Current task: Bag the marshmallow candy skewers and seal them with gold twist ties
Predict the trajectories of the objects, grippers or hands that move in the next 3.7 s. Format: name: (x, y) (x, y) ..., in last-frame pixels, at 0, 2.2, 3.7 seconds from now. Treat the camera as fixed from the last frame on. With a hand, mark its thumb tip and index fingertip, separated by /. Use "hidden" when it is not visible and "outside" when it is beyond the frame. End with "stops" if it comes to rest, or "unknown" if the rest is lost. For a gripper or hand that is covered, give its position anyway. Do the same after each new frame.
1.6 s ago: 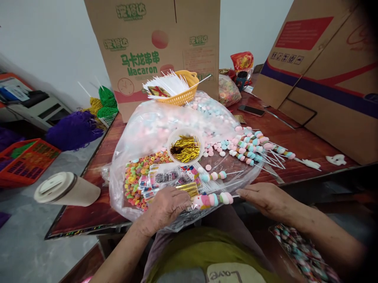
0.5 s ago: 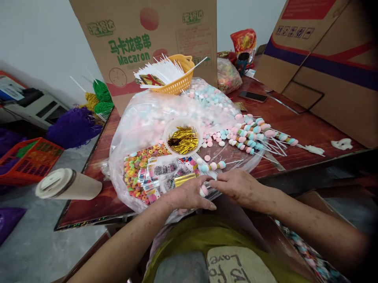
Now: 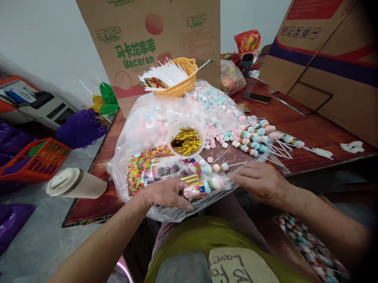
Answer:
pastel marshmallow skewer: (207, 187) (218, 185) (213, 192)
clear printed candy bag: (191, 192) (203, 189) (200, 194)
left hand: (195, 210)/(188, 207) (214, 205)/(209, 185) (204, 206)/(204, 194)
right hand: (240, 181)/(229, 181) (257, 184)/(247, 186) (249, 193)/(244, 199)

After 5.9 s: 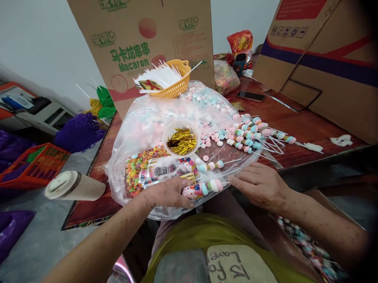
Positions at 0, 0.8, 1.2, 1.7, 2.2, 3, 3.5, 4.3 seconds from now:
pastel marshmallow skewer: (204, 189) (201, 200) (202, 189) (203, 188) (199, 190) (191, 198) (185, 202) (192, 180)
clear printed candy bag: (190, 193) (193, 205) (197, 192) (188, 190) (191, 191) (188, 198) (185, 202) (191, 182)
left hand: (195, 208)/(192, 200) (207, 226)/(202, 215) (196, 193)/(197, 178) (196, 197)/(198, 196) (204, 202)/(198, 195) (207, 197)/(210, 184) unknown
right hand: (238, 183)/(229, 184) (212, 201)/(206, 186) (208, 192)/(213, 194) (234, 190)/(230, 194) (236, 191)/(236, 199) (208, 190)/(215, 198) (213, 171)/(222, 181) (190, 183)/(195, 186)

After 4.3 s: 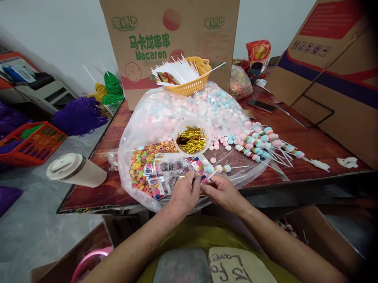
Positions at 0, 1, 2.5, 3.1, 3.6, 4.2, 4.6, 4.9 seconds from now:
pastel marshmallow skewer: (204, 181) hidden (168, 192) (175, 188) (176, 188) (178, 194) (183, 195) (183, 197)
clear printed candy bag: (203, 182) hidden (168, 192) (175, 188) (176, 188) (178, 194) (183, 195) (183, 197)
gold twist tie: hidden hidden hidden (194, 138) (197, 137) (186, 174) (192, 174) (192, 176)
left hand: (200, 178)/(198, 184) (186, 187)/(188, 189) (175, 171)/(174, 177) (180, 168)/(179, 173) (180, 169)/(180, 174) (185, 175)/(183, 182) (186, 178)/(184, 186) (186, 174)/(184, 180)
right hand: (203, 184)/(206, 187) (196, 189)/(196, 198) (197, 146)/(195, 149) (195, 143)/(193, 146) (200, 139)/(197, 141) (189, 178)/(181, 162) (193, 176)/(193, 167) (200, 177)/(202, 184)

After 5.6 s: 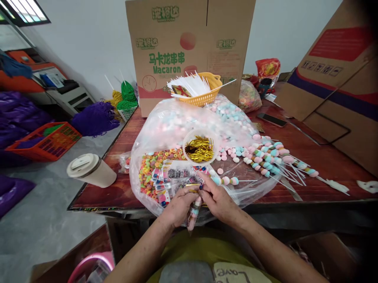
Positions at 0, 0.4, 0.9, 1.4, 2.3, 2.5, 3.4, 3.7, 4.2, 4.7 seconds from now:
pastel marshmallow skewer: (194, 212) (194, 208) (193, 223) (193, 223) (194, 225) (195, 218) (195, 206) (195, 210) (190, 180) hidden
clear printed candy bag: (194, 212) (194, 208) (193, 221) (194, 221) (195, 224) (195, 217) (195, 206) (195, 210) (190, 180) hidden
gold twist tie: (195, 187) (198, 188) (200, 196) (202, 192) (204, 201) (203, 195) (198, 182) (200, 184) (202, 185) hidden
left hand: (200, 196)/(199, 199) (203, 191)/(202, 198) (202, 201)/(206, 194) (204, 197)/(203, 193) (207, 202)/(205, 182) (204, 192)/(198, 188) (201, 182)/(196, 187) (203, 184)/(199, 188) (195, 184)/(185, 168) (147, 170)/(185, 183)
right hand: (201, 191)/(196, 172) (202, 190)/(202, 191) (202, 199)/(200, 207) (201, 197)/(207, 208) (206, 206)/(205, 214) (204, 197)/(206, 206) (216, 189)/(208, 185) (203, 192)/(199, 196) (206, 195)/(204, 205) unknown

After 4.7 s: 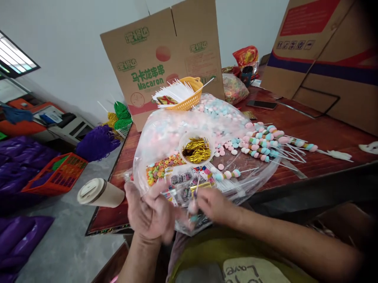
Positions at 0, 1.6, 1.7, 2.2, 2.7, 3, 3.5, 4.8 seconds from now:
clear printed candy bag: hidden hidden (181, 175) (188, 174) (207, 182) (207, 184) (200, 187) (206, 187)
pastel marshmallow skewer: (226, 175) (226, 175) (226, 175) (226, 175) (226, 175) (226, 175) (226, 175) (241, 177)
left hand: (146, 182)/(183, 187) (201, 177)/(196, 176) (201, 176)/(198, 177) (197, 170)/(201, 167) (210, 187)/(206, 191) (213, 186)/(208, 196) (197, 189)/(201, 193) (203, 190)/(206, 196)

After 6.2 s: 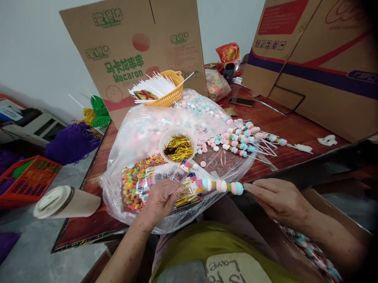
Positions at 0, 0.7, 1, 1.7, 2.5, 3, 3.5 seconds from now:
pastel marshmallow skewer: (220, 186) (227, 180) (222, 186) (226, 183) (216, 191) (217, 189) (219, 197)
right hand: (256, 192)/(245, 190) (259, 190)/(250, 186) (257, 195)/(246, 192) (256, 190)/(248, 190) (251, 197)/(240, 195) (250, 194)/(241, 193) (249, 195)/(239, 196)

